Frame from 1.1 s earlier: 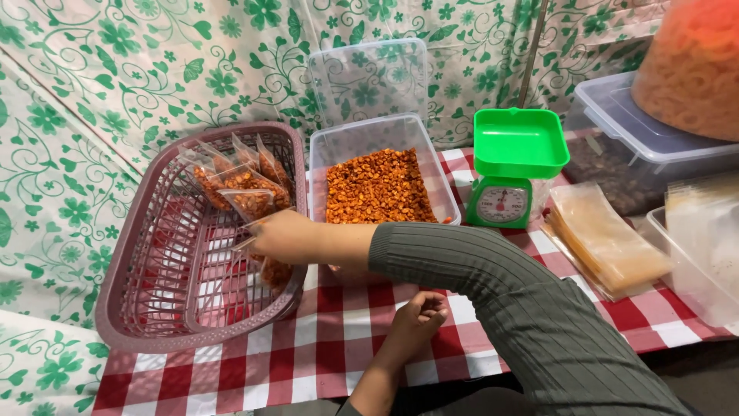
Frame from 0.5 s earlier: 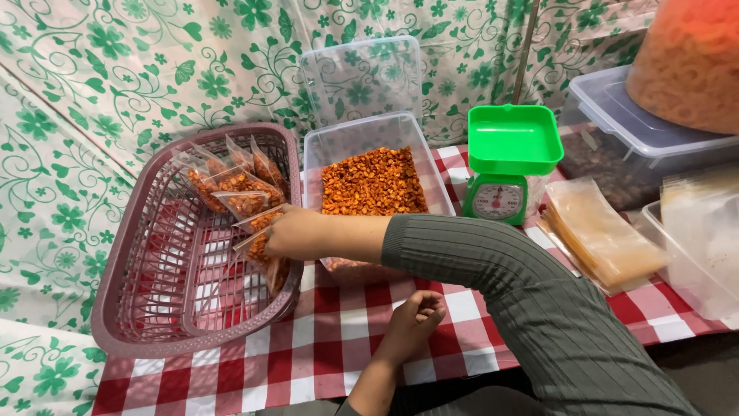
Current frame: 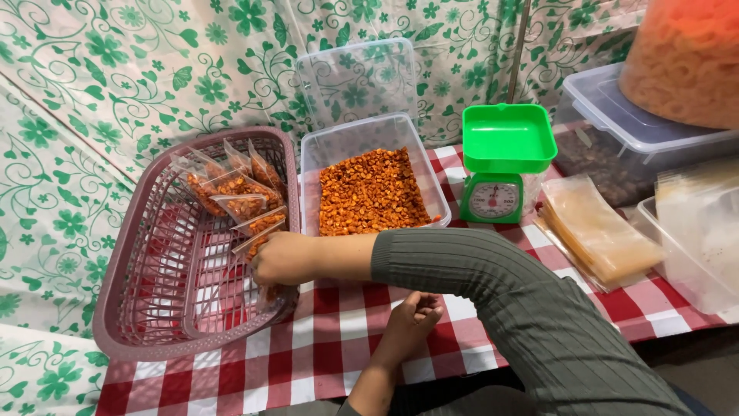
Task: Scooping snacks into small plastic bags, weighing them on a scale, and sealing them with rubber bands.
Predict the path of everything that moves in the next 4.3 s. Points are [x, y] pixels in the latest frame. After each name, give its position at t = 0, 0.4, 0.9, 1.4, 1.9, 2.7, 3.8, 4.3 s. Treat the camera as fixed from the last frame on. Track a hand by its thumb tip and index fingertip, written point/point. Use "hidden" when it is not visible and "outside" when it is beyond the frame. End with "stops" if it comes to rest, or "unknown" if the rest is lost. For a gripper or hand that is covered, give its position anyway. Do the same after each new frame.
small clear bag of orange snacks: [268, 291] [245, 307] [236, 301] stops
empty clear plastic bag: hidden hidden hidden hidden [595, 217] [546, 269] [520, 266] [515, 265]
left hand: [440, 308]/[439, 301] [440, 309]/[439, 313] [440, 312]/[436, 299] [444, 308]/[443, 296] [474, 300]/[470, 279] [565, 295]/[534, 229] [531, 286]/[508, 230] [529, 280]/[510, 232]
right hand: [265, 289]/[276, 279] [256, 292]/[245, 300] [311, 300]/[284, 270] [613, 232]/[612, 201] [602, 250]/[595, 241] [550, 248]/[539, 241] [526, 259]/[504, 244] [513, 260]/[506, 245]

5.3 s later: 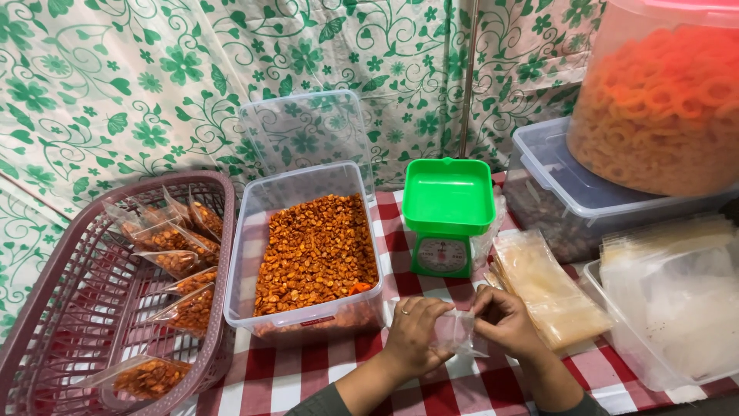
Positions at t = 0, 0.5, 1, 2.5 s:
empty clear plastic bag: [457, 332] [462, 324] [456, 310] [457, 318]
left hand: [463, 350]/[450, 306] [461, 341]/[446, 300] [451, 327]/[438, 288] [448, 333]/[444, 295]
right hand: [468, 318]/[476, 316] [476, 312]/[484, 308] [472, 311]/[475, 306] [465, 323]/[450, 312]

